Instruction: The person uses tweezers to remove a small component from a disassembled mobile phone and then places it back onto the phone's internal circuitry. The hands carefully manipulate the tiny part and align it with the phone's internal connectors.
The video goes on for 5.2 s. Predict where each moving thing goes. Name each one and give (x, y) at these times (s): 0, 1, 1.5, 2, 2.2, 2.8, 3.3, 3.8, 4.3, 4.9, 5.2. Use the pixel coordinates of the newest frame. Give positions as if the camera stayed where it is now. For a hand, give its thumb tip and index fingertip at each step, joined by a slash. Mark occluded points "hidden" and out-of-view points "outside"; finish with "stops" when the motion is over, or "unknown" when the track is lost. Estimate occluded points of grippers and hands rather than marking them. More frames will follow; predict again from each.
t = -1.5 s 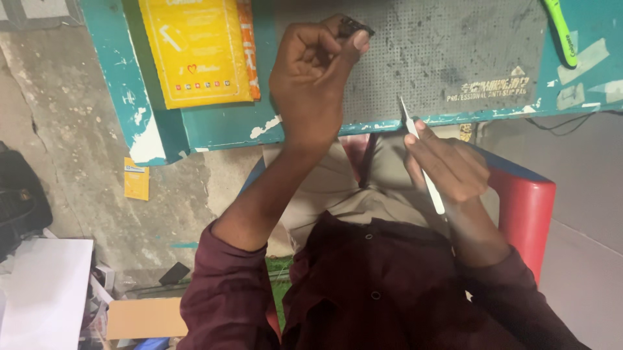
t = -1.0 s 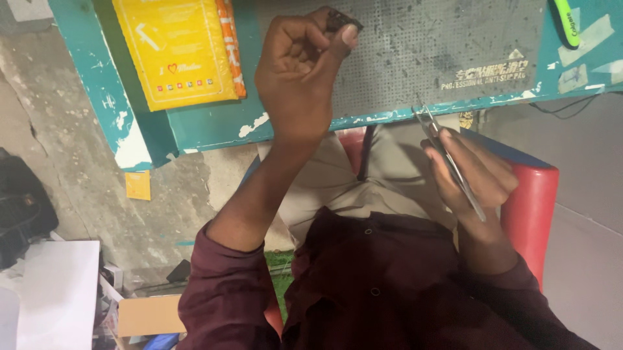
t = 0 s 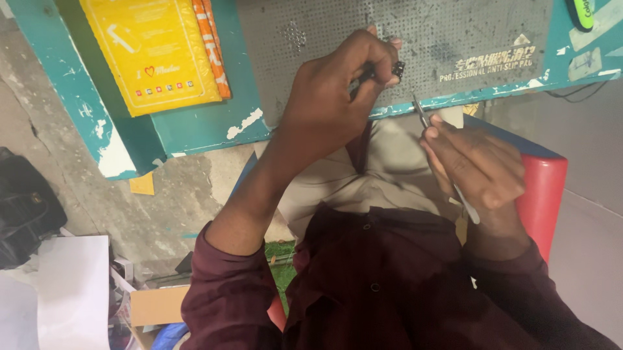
silver metal tweezers: (444, 160) (461, 139) (463, 131) (460, 134) (453, 134) (467, 139) (451, 145) (437, 157) (436, 161) (441, 167) (444, 169)
small black phone circuit board: (382, 73) (381, 61) (378, 64) (377, 64) (376, 65) (376, 63) (372, 62) (373, 63) (398, 104) (412, 155) (406, 137)
left hand: (381, 72)/(384, 67) (383, 62)/(379, 61) (382, 65)/(377, 66) (386, 66)/(373, 65) (383, 64)/(373, 63) (378, 66)/(373, 65) (377, 66)/(369, 66) (375, 67)/(371, 66) (388, 94)/(386, 112) (401, 144)/(407, 150) (389, 130)/(393, 140)
right hand: (422, 136)/(427, 130) (449, 119)/(442, 108) (463, 102)/(449, 95) (465, 114)/(447, 96) (458, 117)/(441, 99) (474, 118)/(455, 100) (443, 140)/(447, 110) (404, 142)/(424, 129) (417, 146)/(417, 143) (423, 159)/(427, 161) (431, 166)/(433, 168)

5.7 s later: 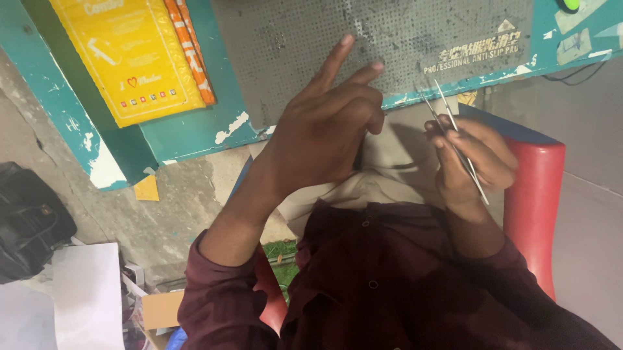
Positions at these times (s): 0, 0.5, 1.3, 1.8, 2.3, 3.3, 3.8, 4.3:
silver metal tweezers: (458, 146) (454, 144) (449, 145) (430, 134) (445, 127) (492, 147) (529, 129) (575, 125)
small black phone circuit board: hidden hidden (365, 150) (372, 162) hidden hidden (351, 108) (359, 142)
left hand: (355, 111)/(366, 124) (329, 130)/(339, 144) (362, 148)/(347, 165) (363, 152)/(363, 164) (343, 163)/(348, 177) (341, 147)/(342, 150) (345, 124)/(322, 127) (349, 140)/(320, 145)
right hand: (436, 122)/(446, 120) (436, 122)/(442, 124) (444, 144)/(452, 131) (463, 139)/(446, 128) (465, 126)/(438, 125) (495, 153)/(485, 130) (552, 149)/(557, 96) (588, 136)/(563, 87)

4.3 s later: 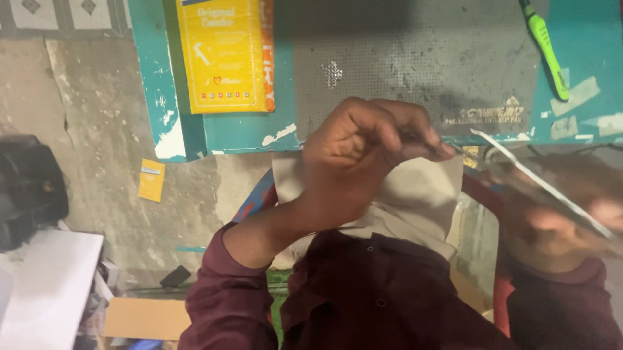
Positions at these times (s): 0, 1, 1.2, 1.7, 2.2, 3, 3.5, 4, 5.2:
silver metal tweezers: (540, 185) (544, 202) (544, 214) (500, 215) (531, 222) (540, 184) (533, 193) (504, 223) (536, 225)
small black phone circuit board: (419, 144) (407, 127) (405, 123) (404, 123) (407, 127) (400, 137) (389, 133) (404, 128) (391, 135)
left hand: (409, 144)/(391, 141) (394, 132)/(385, 136) (399, 133)/(381, 136) (403, 142)/(382, 137) (404, 140)/(376, 136) (387, 139)/(373, 142) (394, 140)/(368, 139) (405, 141)/(372, 142) (395, 141)/(369, 140)
right hand: (549, 193)/(532, 157) (533, 209)/(519, 180) (547, 220)/(532, 190) (475, 211)/(494, 208) (519, 223)/(512, 223) (535, 195)/(561, 177) (510, 181)/(512, 146) (477, 229)/(490, 212) (525, 229)/(520, 231)

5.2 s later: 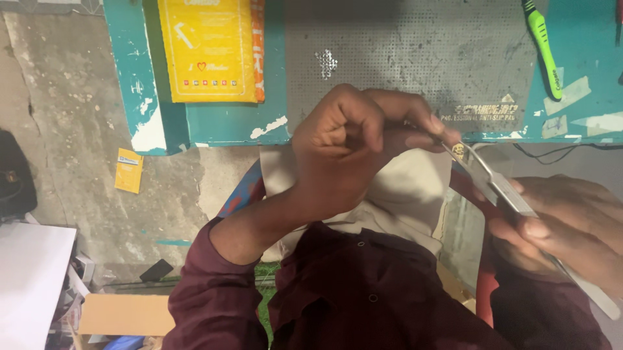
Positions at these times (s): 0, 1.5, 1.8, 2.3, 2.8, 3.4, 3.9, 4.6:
silver metal tweezers: (530, 221) (499, 218) (531, 210) (510, 228) (509, 226) (553, 180) (544, 173) (551, 198)
small black phone circuit board: (405, 126) (425, 113) (417, 123) (420, 142) (411, 143) (411, 124) (404, 120) (414, 125)
left hand: (408, 133)/(381, 131) (416, 130)/(378, 130) (420, 132)/(381, 132) (413, 144)/(375, 144) (413, 151)/(374, 152) (403, 126)/(369, 137) (401, 123)/(366, 129) (399, 123)/(368, 137)
right hand: (519, 225)/(512, 226) (475, 233)/(489, 213) (495, 234)/(495, 197) (483, 250)/(489, 220) (481, 238)/(496, 218) (528, 183)/(550, 165) (522, 179)/(536, 153) (517, 195)/(541, 171)

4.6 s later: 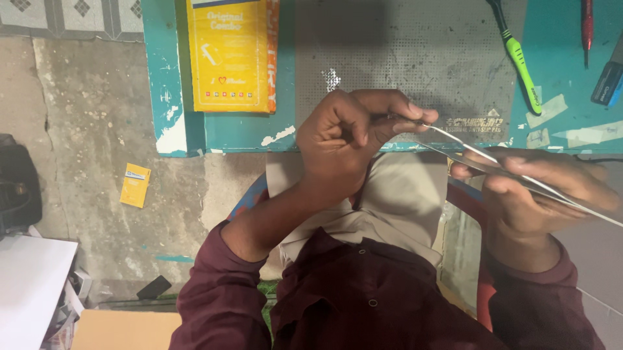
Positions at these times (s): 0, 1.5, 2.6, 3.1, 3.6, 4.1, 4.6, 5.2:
silver metal tweezers: (526, 182) (516, 178) (506, 189) (496, 199) (481, 210) (476, 214) (506, 192) (502, 163)
small black phone circuit board: (404, 120) (403, 136) (408, 118) (405, 116) (406, 122) (409, 136) (407, 144) (398, 135)
left hand: (392, 119)/(367, 131) (394, 151)/(366, 153) (399, 119)/(366, 120) (401, 119)/(366, 119) (399, 123)/(370, 121) (397, 136)/(369, 147) (394, 144)/(364, 157) (384, 126)/(361, 140)
right hand: (498, 182)/(515, 159) (477, 177)/(495, 160) (473, 168)/(489, 159) (464, 206)/(470, 177) (464, 194)/(432, 187) (453, 213)/(440, 192) (490, 194)/(495, 171) (492, 164)/(493, 147)

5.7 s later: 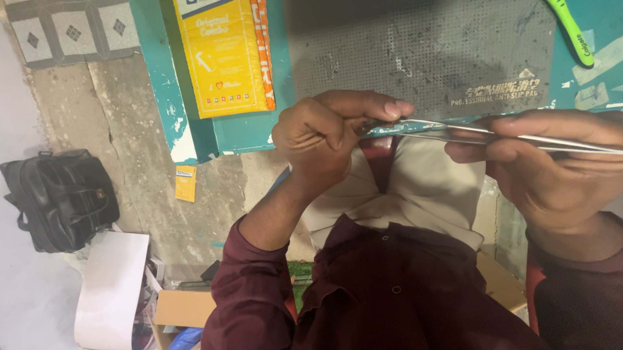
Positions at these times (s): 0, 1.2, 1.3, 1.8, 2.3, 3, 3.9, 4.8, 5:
silver metal tweezers: (516, 140) (512, 157) (513, 153) (515, 185) (520, 192) (520, 188) (533, 181) (522, 189) (522, 190)
small black phone circuit board: (378, 124) (379, 118) (378, 120) (378, 111) (379, 118) (389, 130) (395, 112) (386, 118) (385, 117)
left hand: (367, 112)/(340, 126) (366, 105)/(341, 120) (366, 105)/(341, 120) (363, 99)/(335, 114) (360, 103)/(333, 117) (366, 111)/(343, 127) (385, 123)/(373, 115) (383, 118)/(370, 113) (380, 116)/(363, 115)
right hand: (494, 150)/(502, 136) (487, 159)/(497, 137) (492, 156)/(500, 135) (498, 204)/(476, 176) (509, 184)/(474, 179) (512, 185)/(486, 180) (535, 176)/(493, 163) (510, 177)/(477, 172) (513, 182)/(479, 178)

